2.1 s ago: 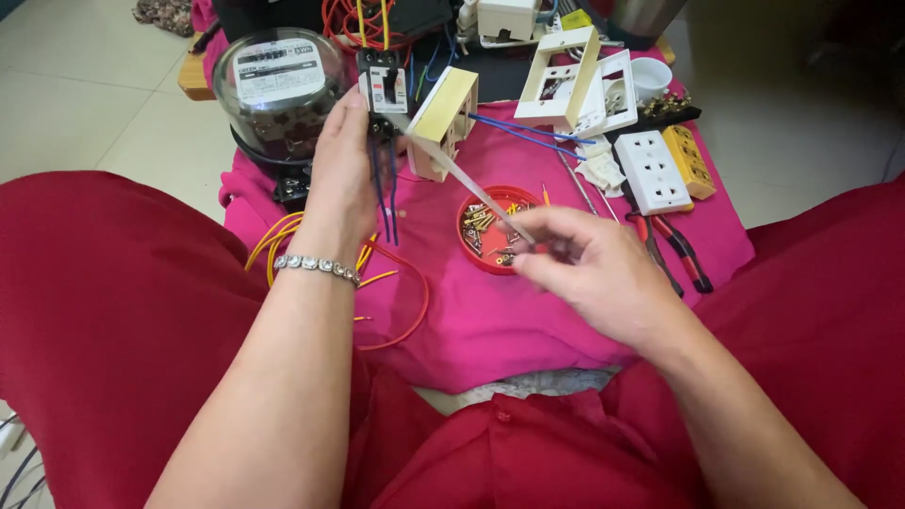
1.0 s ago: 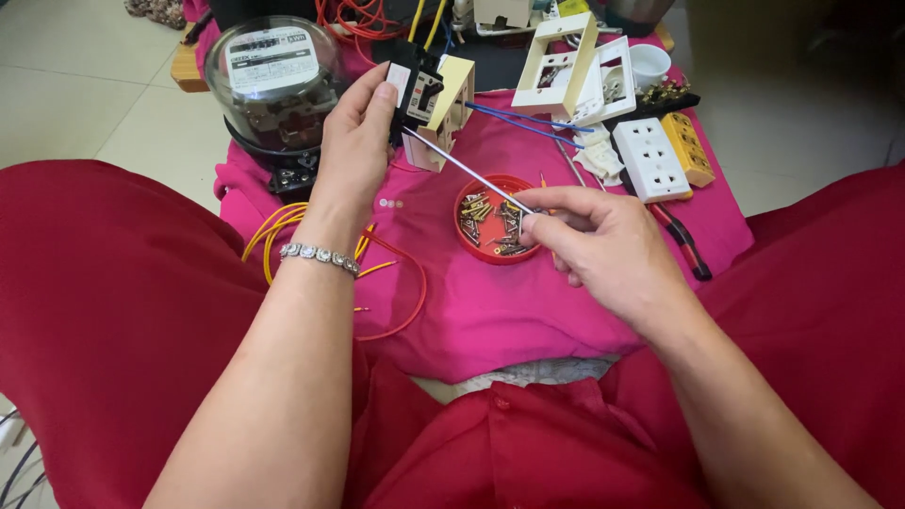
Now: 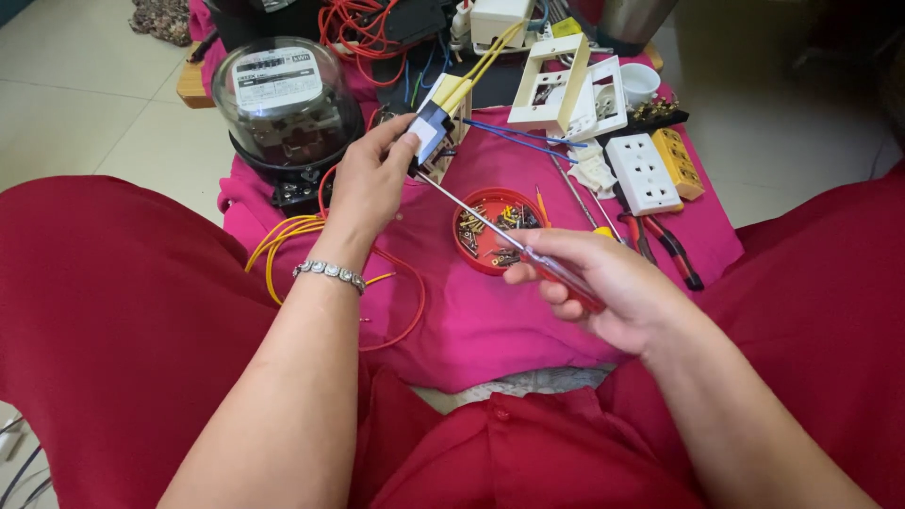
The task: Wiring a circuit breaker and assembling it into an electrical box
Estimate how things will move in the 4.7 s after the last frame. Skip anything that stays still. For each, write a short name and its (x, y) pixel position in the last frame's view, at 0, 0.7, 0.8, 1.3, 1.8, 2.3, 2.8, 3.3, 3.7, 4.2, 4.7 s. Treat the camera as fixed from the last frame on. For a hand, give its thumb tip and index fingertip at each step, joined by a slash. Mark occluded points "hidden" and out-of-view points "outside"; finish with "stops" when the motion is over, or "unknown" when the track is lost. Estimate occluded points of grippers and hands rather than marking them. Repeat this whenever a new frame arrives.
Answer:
black circuit breaker with yellow wires: (426, 134) (400, 129) (402, 124) (411, 104) (414, 101) (427, 108) (429, 112) (444, 116) (414, 83) (421, 97) (430, 99)
long screwdriver with red handle: (511, 240) (504, 176) (505, 165) (518, 146) (519, 154) (512, 178) (515, 177) (522, 180) (497, 160) (489, 137) (482, 156)
short blue wire: hidden (384, 213) (384, 206) hidden hidden hidden hidden hidden (461, 171) (462, 182) (470, 187)
short blue wire: hidden (371, 214) (371, 207) hidden hidden hidden hidden hidden (442, 174) hidden hidden
left hand: (407, 140)/(412, 121) (375, 128)/(388, 146) (377, 123)/(390, 143) (388, 104)/(400, 120) (392, 104)/(394, 101) (406, 112)/(407, 103) (413, 118)/(413, 106) (426, 115)/(431, 107) (398, 84)/(424, 102) (412, 96)/(423, 108) (424, 97)/(429, 103)
right hand: (534, 233)/(504, 244) (535, 204)/(522, 171) (537, 189)/(524, 162) (551, 153)/(536, 147) (546, 155)/(535, 168) (526, 185)/(522, 209) (521, 191)/(522, 202) (524, 188)/(522, 200) (484, 172)/(483, 189) (475, 159)/(480, 160) (467, 175)/(476, 188)

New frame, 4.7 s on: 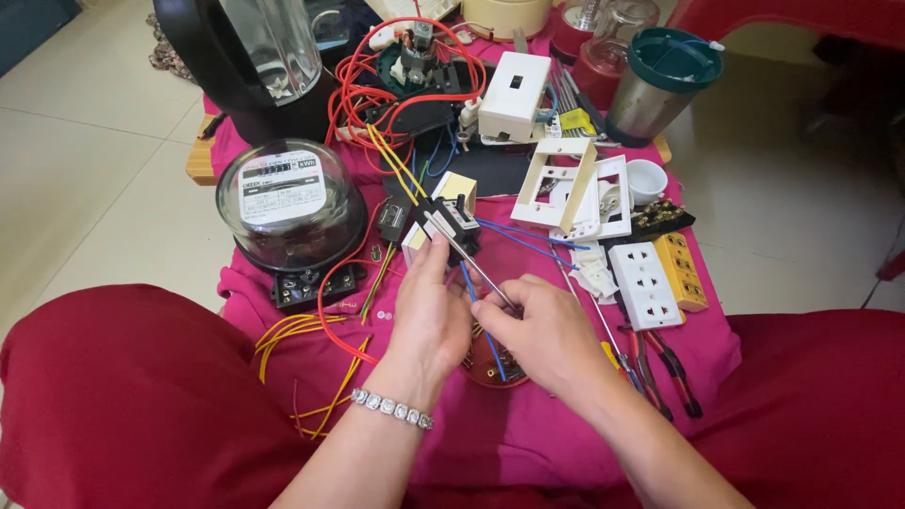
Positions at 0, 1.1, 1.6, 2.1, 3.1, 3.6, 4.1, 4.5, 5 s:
black circuit breaker with yellow wires: (448, 228) (444, 227) (416, 210) (439, 244) (461, 279) (464, 276) stops
long screwdriver with red handle: (498, 291) (502, 276) (534, 277) (557, 280) (549, 282) (540, 286) (539, 289) (542, 289) (550, 288)
short blue wire: (484, 321) (496, 320) (511, 310) (533, 315) (525, 314) (520, 320) (523, 323) (526, 321) (535, 317)
short blue wire: hidden hidden (470, 299) (407, 347) hidden hidden hidden hidden hidden
left hand: (442, 230)/(446, 226) (437, 224)/(456, 232) (408, 210)/(425, 215) (444, 245)/(427, 228) (481, 250)/(493, 246) (479, 252)/(491, 254) (480, 260)/(489, 260) (481, 257)/(489, 256) (493, 255)/(501, 258)
right hand: (482, 313)/(490, 321) (478, 281)/(474, 307) (487, 281)/(489, 296) (512, 275)/(514, 290) (506, 276)/(506, 294) (502, 279)/(498, 302) (504, 286)/(499, 308) (507, 277)/(506, 306) (517, 274)/(518, 305)

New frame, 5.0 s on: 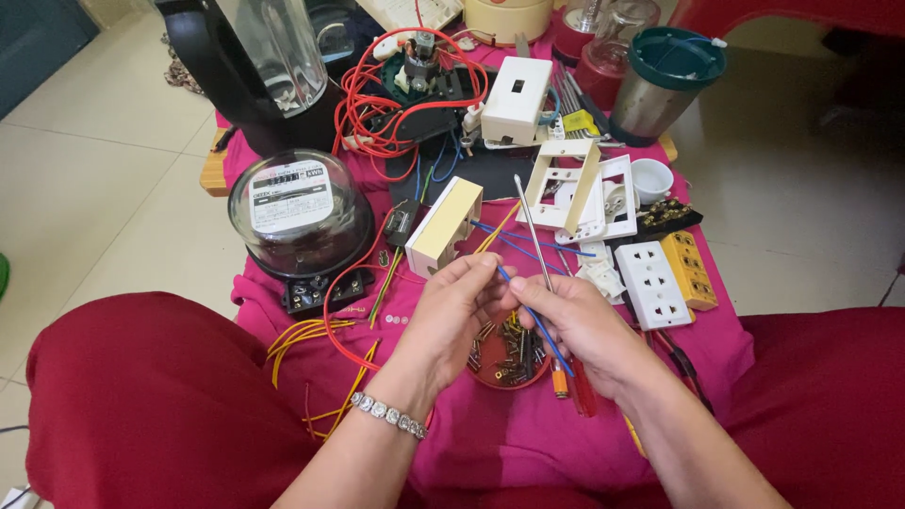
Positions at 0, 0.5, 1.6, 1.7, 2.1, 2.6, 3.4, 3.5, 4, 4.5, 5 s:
black circuit breaker with yellow wires: (464, 277) (464, 277) (464, 277) (464, 277) (466, 289) (462, 286) (440, 258) (439, 259) (436, 261) (419, 258) (411, 251)
long screwdriver with red handle: (550, 290) (544, 290) (680, 304) (676, 311) (671, 319) (660, 323) (638, 327) (638, 328) (616, 333) (600, 306) (524, 361)
short blue wire: (536, 320) (531, 322) (652, 346) (651, 353) (655, 362) (648, 363) (630, 368) (629, 366) (599, 371) (588, 375) (588, 375)
left hand: (494, 259)/(502, 261) (488, 261)/(495, 261) (429, 272)/(434, 257) (428, 276)/(434, 262) (452, 300)/(445, 284) (468, 307)/(443, 284) (434, 272)/(432, 262) (436, 271)/(431, 261) (436, 270)/(431, 263) (412, 256)/(427, 261) (383, 252)/(412, 246)
right hand: (516, 277)/(519, 307) (512, 279)/(517, 311) (641, 329)/(644, 325) (639, 339)/(643, 337) (637, 343)/(650, 348) (635, 349)/(645, 349) (635, 340)/(639, 342) (630, 340)/(637, 348) (598, 356)/(611, 369) (603, 320)/(595, 296) (538, 393)/(515, 356)

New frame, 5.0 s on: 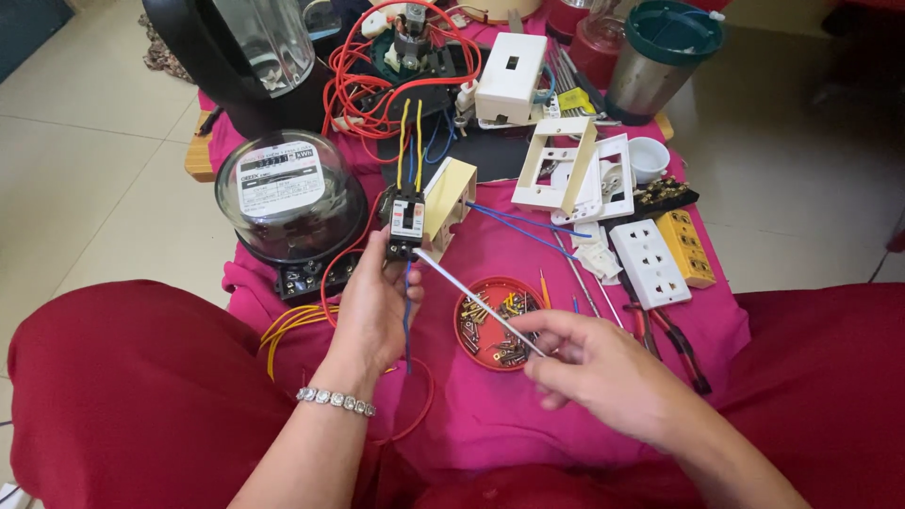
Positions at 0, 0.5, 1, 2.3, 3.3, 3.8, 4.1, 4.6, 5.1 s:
black circuit breaker with yellow wires: (406, 223) (420, 226) (427, 229) (432, 230) (421, 229) stops
long screwdriver with red handle: (520, 336) (526, 322) (523, 320) (546, 306) (551, 298) stops
short blue wire: (407, 314) (401, 311) (401, 310) (407, 282) (399, 277) stops
left hand: (376, 229)/(405, 223) (392, 235)/(409, 220) stops
right hand: (535, 368)/(511, 332) (543, 343)/(519, 322) (549, 354)/(516, 322) (568, 335)/(580, 315) (580, 307)/(584, 320) (583, 298)/(588, 333) (573, 323)/(580, 315) (582, 313)/(582, 315) (580, 305)/(582, 317)

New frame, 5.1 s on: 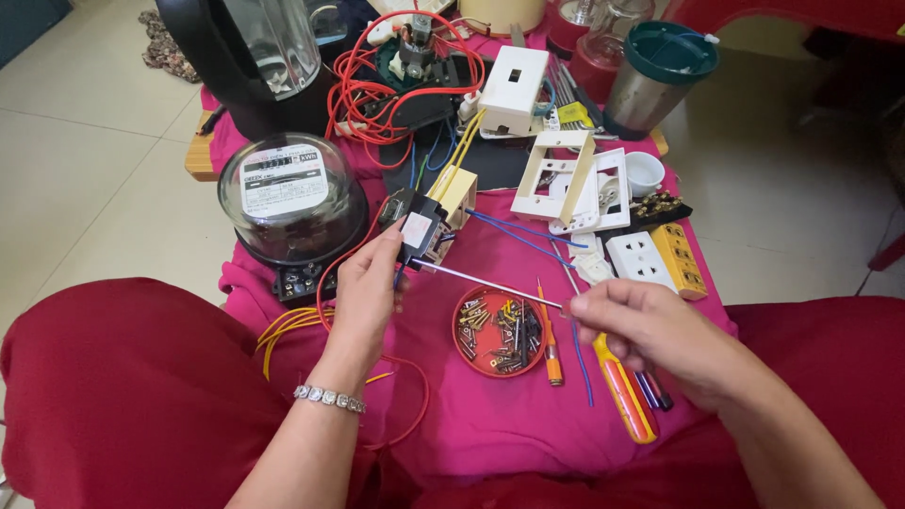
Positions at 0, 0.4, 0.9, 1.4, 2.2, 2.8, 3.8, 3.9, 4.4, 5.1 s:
black circuit breaker with yellow wires: (423, 232) (423, 231) (426, 233) (427, 233) (431, 232) (428, 231) (399, 226) (397, 225) (412, 230) (420, 225)
long screwdriver with red handle: (544, 301) (543, 305) (544, 305) (539, 308) (540, 307) (541, 313) (536, 314) stops
short blue wire: (399, 281) (399, 281) (401, 282) (402, 281) (404, 278) (401, 278) (382, 310) (386, 314) (387, 319) (398, 273)
left hand: (393, 237)/(412, 224) (392, 235)/(410, 224) (397, 237)/(414, 223) (396, 236)/(416, 224) (400, 237)/(419, 222) (397, 236)/(417, 222) (370, 228)/(402, 240) (365, 227)/(402, 231) (381, 227)/(416, 242) (398, 226)/(425, 227)
right hand: (577, 311)/(579, 323) (573, 317)/(576, 323) (575, 309)/(576, 334) (571, 302)/(574, 341) (572, 306)/(574, 338) (568, 327)/(568, 335) (570, 322)/(542, 319) (565, 319)/(540, 316) (558, 314)/(534, 317) (574, 311)/(564, 339)

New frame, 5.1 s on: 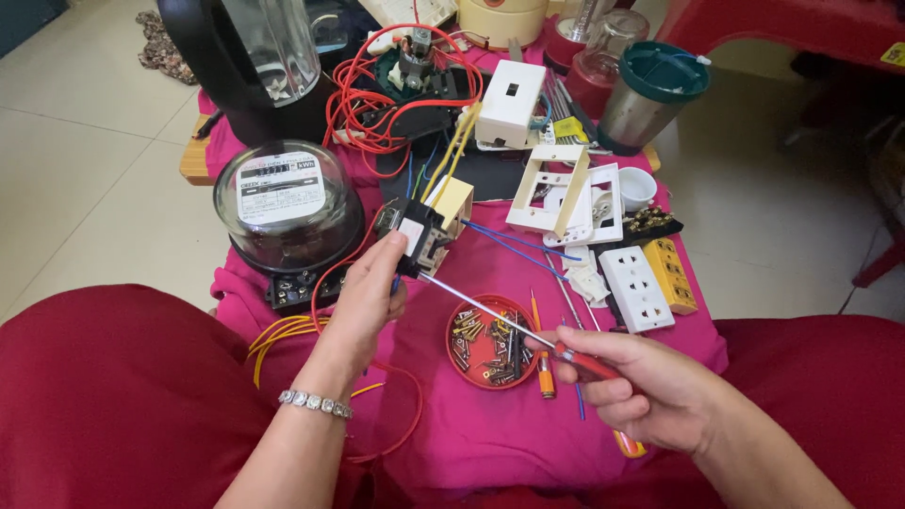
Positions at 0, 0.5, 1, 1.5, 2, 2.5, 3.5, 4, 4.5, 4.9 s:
black circuit breaker with yellow wires: (417, 239) (426, 241) (425, 244) (413, 241) (425, 248) (430, 248) (411, 226) (419, 223) (394, 220) (394, 230)
long screwdriver with red handle: (526, 332) (528, 336) (531, 326) (524, 312) (531, 315) (520, 318) (486, 309) (488, 302) (517, 298) (601, 336)
short blue wire: (394, 287) hidden hidden hidden hidden hidden (444, 309) (451, 308) (492, 336) (592, 362)
left hand: (395, 240)/(422, 241) (405, 243)/(422, 229) (407, 246)/(421, 234) (390, 240)/(418, 252) (411, 243)/(418, 244) (414, 250)/(420, 247) (385, 230)/(437, 228) (380, 219)/(445, 219) (356, 218)/(412, 215) (356, 226)/(405, 230)
right hand: (570, 329)/(559, 356) (565, 334)/(530, 349) (549, 350)/(533, 328) (542, 344)/(531, 315) (546, 328)/(547, 340) (518, 335)/(518, 334) (461, 326)/(465, 331) (456, 313)/(464, 321) (497, 327)/(502, 329) (580, 354)/(592, 367)

